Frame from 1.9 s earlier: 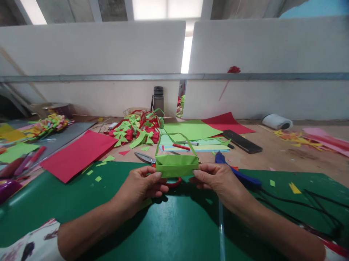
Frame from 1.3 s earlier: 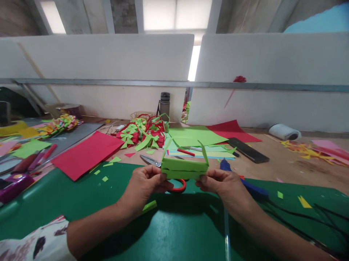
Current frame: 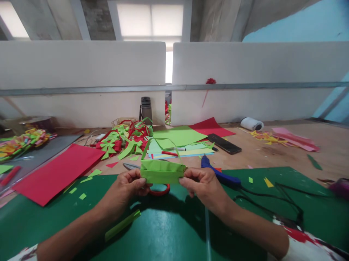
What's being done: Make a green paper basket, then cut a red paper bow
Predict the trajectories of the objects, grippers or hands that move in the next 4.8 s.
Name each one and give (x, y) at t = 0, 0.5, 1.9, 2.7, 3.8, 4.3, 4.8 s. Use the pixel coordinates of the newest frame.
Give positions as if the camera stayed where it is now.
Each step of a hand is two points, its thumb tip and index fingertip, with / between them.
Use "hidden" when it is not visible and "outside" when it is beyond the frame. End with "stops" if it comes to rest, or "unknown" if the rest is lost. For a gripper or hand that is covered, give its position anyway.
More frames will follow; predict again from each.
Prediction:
green paper basket: (162, 171) (165, 170) (165, 182) (164, 189) (162, 162) (161, 162) (169, 174)
left hand: (149, 180)/(149, 180) (142, 178)/(144, 181) (144, 188)/(150, 188) (152, 208)/(152, 213) (153, 178)/(148, 171) (146, 177)/(144, 182) (155, 185)/(155, 193)
right hand: (180, 179)/(189, 190) (181, 174)/(188, 181) (178, 176)/(185, 183) (179, 174)/(186, 183) (180, 168)/(184, 178) (181, 171)/(186, 182) (171, 190)/(166, 186)

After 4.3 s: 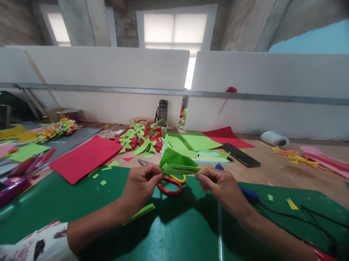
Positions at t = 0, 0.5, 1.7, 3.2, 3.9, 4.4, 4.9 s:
green paper basket: (179, 162) (186, 176) (185, 181) (184, 187) stops
left hand: (164, 174)/(162, 179) (172, 183)/(172, 191) (174, 191)/(175, 198) (169, 197)/(172, 212) (173, 193)/(172, 206) (169, 201)/(176, 212) (172, 205)/(185, 203)
right hand: (197, 174)/(202, 186) (188, 190)/(183, 186) (180, 200)/(175, 209) (182, 205)/(181, 218) (189, 211)/(190, 222) (183, 209)/(182, 216) (183, 203)/(178, 205)

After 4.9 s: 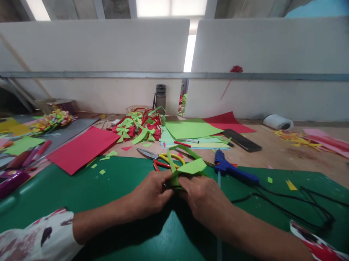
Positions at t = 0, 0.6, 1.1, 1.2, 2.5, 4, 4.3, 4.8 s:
green paper basket: (187, 173) (183, 169) (184, 167) (186, 170) (178, 175) (177, 177) (179, 175) (179, 174)
left hand: (171, 191)/(185, 189) (166, 181)/(171, 162) (171, 178)/(177, 180) (167, 173)/(171, 177) (179, 193)/(189, 203) (186, 199)/(187, 205) (186, 194)/(183, 208) (186, 193)/(183, 208)
right hand: (182, 189)/(178, 190) (185, 179)/(186, 188) (186, 187)/(183, 182) (206, 172)/(202, 172) (197, 187)/(191, 192) (193, 186)/(199, 198) (192, 184)/(192, 194) (193, 183)/(189, 193)

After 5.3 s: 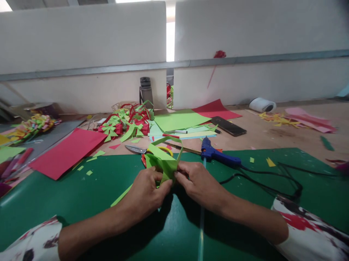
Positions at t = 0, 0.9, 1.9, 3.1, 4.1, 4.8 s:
green paper basket: (163, 164) (163, 164) (162, 162) (161, 160) (167, 168) (165, 174)
right hand: (176, 174)/(175, 183) (175, 172)/(174, 181) (176, 178)/(176, 182) (173, 170)/(166, 161) (172, 159)/(167, 159) (173, 168)/(168, 164)

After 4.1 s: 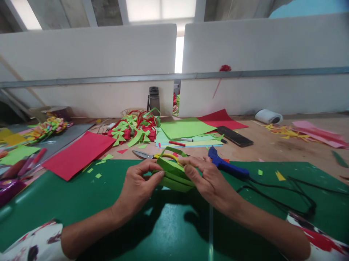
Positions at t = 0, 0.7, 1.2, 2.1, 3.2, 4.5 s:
green paper basket: (176, 175) (174, 181) stops
left hand: (163, 172)/(164, 176) (166, 172)/(164, 175) (165, 178)/(162, 173) (162, 186)/(171, 180) (168, 186)/(176, 175) (160, 186)/(168, 175)
right hand: (181, 167)/(176, 167) (181, 176)/(176, 171) (183, 174)/(182, 175) (182, 175)/(181, 175) (177, 179)/(176, 182) (185, 180)/(184, 187)

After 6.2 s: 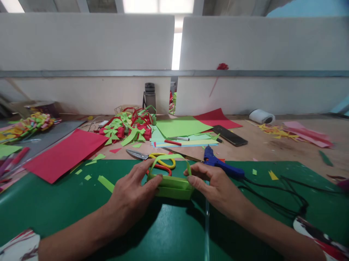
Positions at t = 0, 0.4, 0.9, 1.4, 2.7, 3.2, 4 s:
green paper basket: (173, 186) (174, 187) (173, 188) (173, 187) (173, 185) (173, 186) (162, 186)
left hand: (152, 184)/(161, 177) (156, 187)/(162, 179) (161, 194)/(168, 183) (165, 196)/(172, 185) (163, 191)/(170, 183) (166, 197)/(171, 187) (147, 197)/(148, 187)
right hand: (188, 176)/(186, 179) (184, 177)/(185, 182) (180, 179)/(181, 184) (178, 184)/(181, 188) (192, 183)/(182, 181) (188, 184)/(174, 182) (180, 185)/(170, 185)

